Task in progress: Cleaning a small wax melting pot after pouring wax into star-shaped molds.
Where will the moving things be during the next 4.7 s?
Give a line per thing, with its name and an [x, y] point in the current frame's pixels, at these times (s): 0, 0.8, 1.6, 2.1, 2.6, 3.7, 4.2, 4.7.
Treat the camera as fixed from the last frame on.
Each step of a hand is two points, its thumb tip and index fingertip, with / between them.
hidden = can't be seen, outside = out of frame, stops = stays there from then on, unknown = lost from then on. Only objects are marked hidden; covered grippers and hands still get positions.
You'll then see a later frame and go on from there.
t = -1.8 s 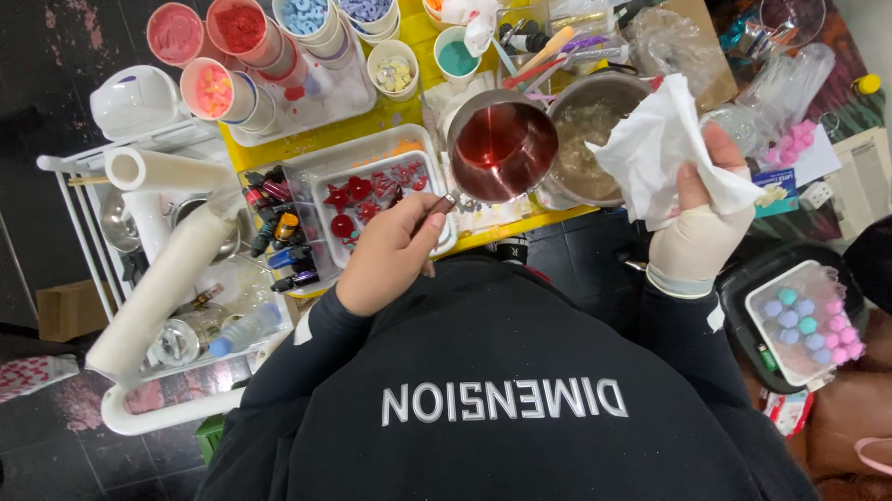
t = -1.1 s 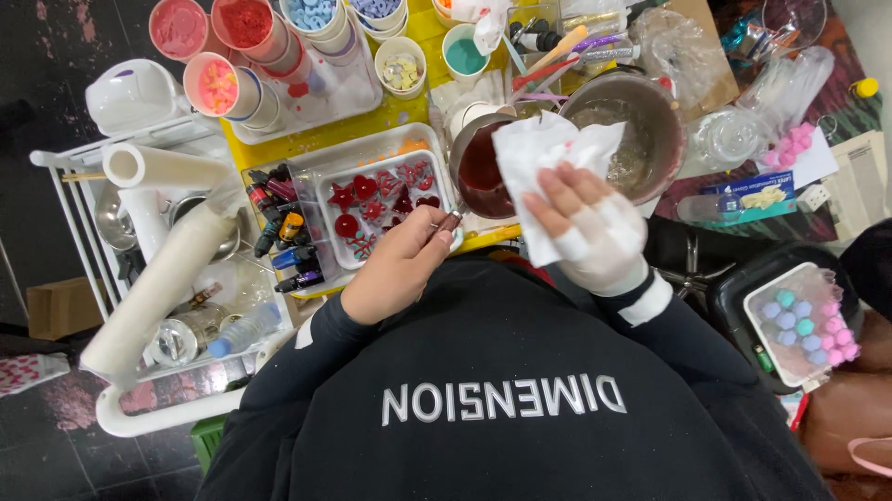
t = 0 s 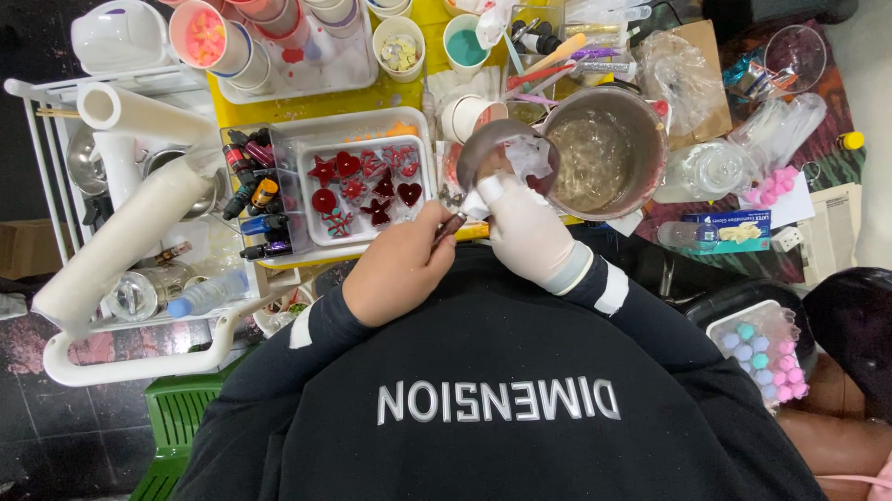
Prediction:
small steel melting pot with handle: [505, 156] [474, 161] [481, 150] [466, 139] [435, 122] [608, 157] [632, 150] [683, 122]
white paper towel: [516, 164] [498, 154] [503, 161] [471, 181] [482, 190] [755, 176] [707, 180] [651, 173]
left hand: [452, 238]/[445, 224] [436, 245]/[421, 234] [444, 245]/[432, 227] [432, 238]/[420, 224] [412, 222]/[400, 208] [504, 201]/[499, 204] [537, 168]/[506, 191] [530, 138]/[527, 109]
right hand: [500, 207]/[478, 175] [482, 212]/[456, 180] [487, 215]/[482, 189] [462, 182]/[462, 204] [506, 203]/[463, 154] [761, 224]/[793, 147] [730, 222]/[732, 144] [664, 207]/[656, 141]

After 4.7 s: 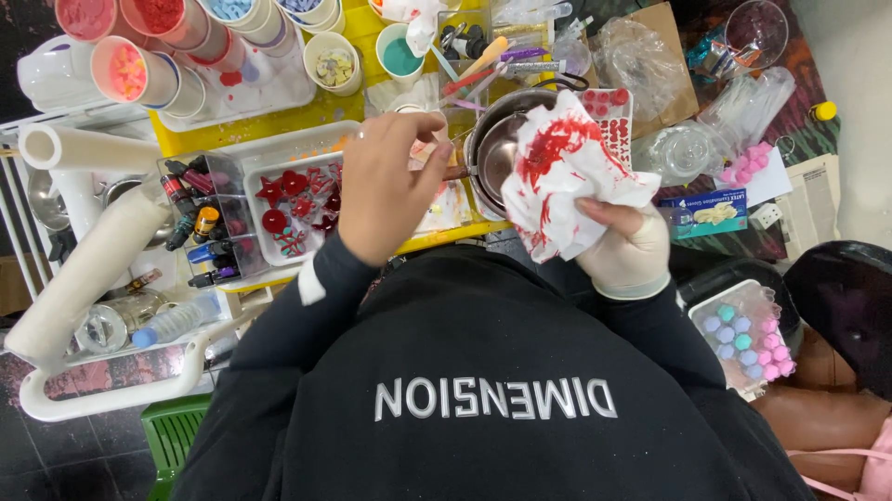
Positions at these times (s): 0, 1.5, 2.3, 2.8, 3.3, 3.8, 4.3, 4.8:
white paper towel: [569, 175] [496, 184] [442, 143] [487, 121] [438, 145] [468, 175] [434, 168] [458, 187]
left hand: [445, 150]/[437, 123] [434, 203]/[385, 112] [407, 197]/[416, 176] [383, 168]/[381, 147] [399, 171]/[357, 128] [436, 197]/[415, 120] [381, 150]/[351, 81] [430, 192]/[407, 107]
right hand: [583, 210]/[573, 143] [554, 208]/[541, 167] [503, 214]/[516, 198] [515, 203]/[530, 195] [504, 244]/[487, 231] [499, 222]/[487, 208] [496, 265]/[457, 263] [494, 240]/[454, 215]

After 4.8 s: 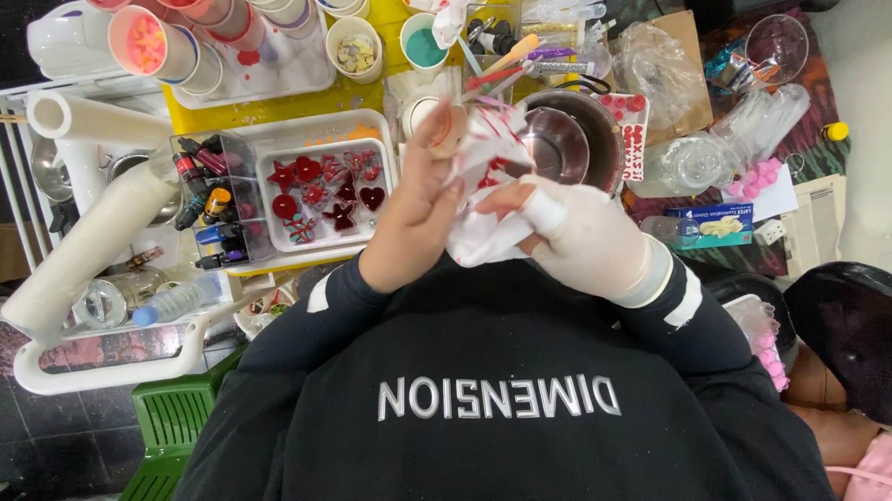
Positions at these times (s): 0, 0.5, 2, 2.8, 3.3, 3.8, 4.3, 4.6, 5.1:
small steel melting pot with handle: [552, 147] [552, 147] [552, 147] [552, 147] [560, 150] [578, 151] [574, 149] [608, 148] [597, 152]
white paper towel: [488, 184] [501, 218] [512, 220] [539, 219] [702, 181] [687, 189] [596, 146] [553, 172] [536, 186]
left hand: [457, 187]/[441, 98] [464, 216]/[454, 117] [463, 195]/[430, 130] [521, 197]/[521, 162] [489, 174]/[464, 128] [492, 182]/[481, 177] [508, 206]/[495, 195] [512, 220]/[510, 205] [500, 210]/[492, 195]
right hand: [520, 240]/[483, 212] [520, 217]/[525, 199] [545, 185]/[574, 117] [554, 239]/[533, 181] [707, 213]/[732, 158] [689, 213]/[715, 171] [603, 210]/[594, 142] [556, 193]/[551, 154] [546, 241]/[517, 186]

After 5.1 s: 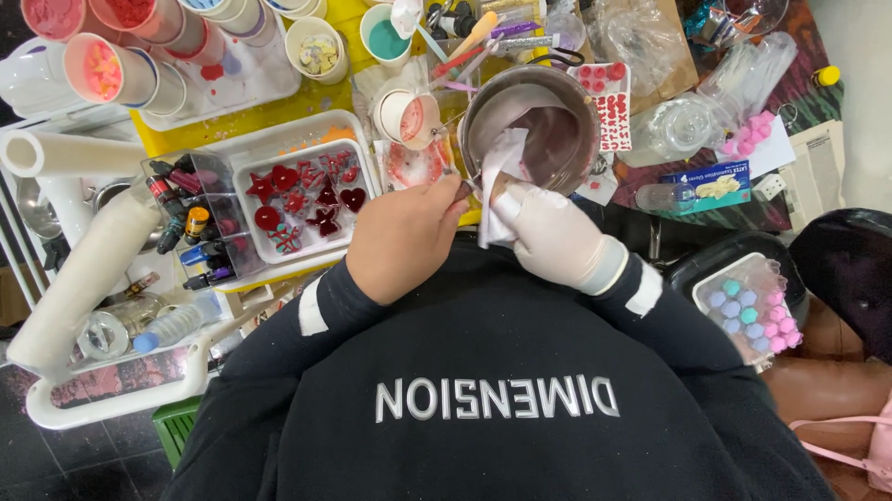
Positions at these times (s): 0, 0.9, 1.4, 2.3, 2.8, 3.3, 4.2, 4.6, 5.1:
small steel melting pot with handle: [532, 136] [542, 126] [532, 119] [528, 114] [511, 99] [521, 100] [533, 144] [539, 143] [521, 109]
white paper towel: [502, 174] [540, 131] [507, 173] [527, 160] [521, 201] [538, 168] [533, 150] [508, 182] [575, 126]
left hand: [464, 204]/[454, 189] [476, 206]/[472, 186] [470, 204]/[467, 184] [466, 204]/[465, 174] [452, 190]/[450, 158] [459, 189]/[459, 162] [473, 214]/[479, 190] [480, 214]/[482, 184] [479, 200]/[484, 162]
right hand: [520, 229]/[482, 177] [526, 174]/[533, 123] [502, 179]/[490, 171] [521, 208]/[515, 154] [525, 213]/[501, 203] [562, 193]/[541, 148] [533, 180]/[524, 136] [504, 214]/[515, 208] [565, 150]/[570, 96]

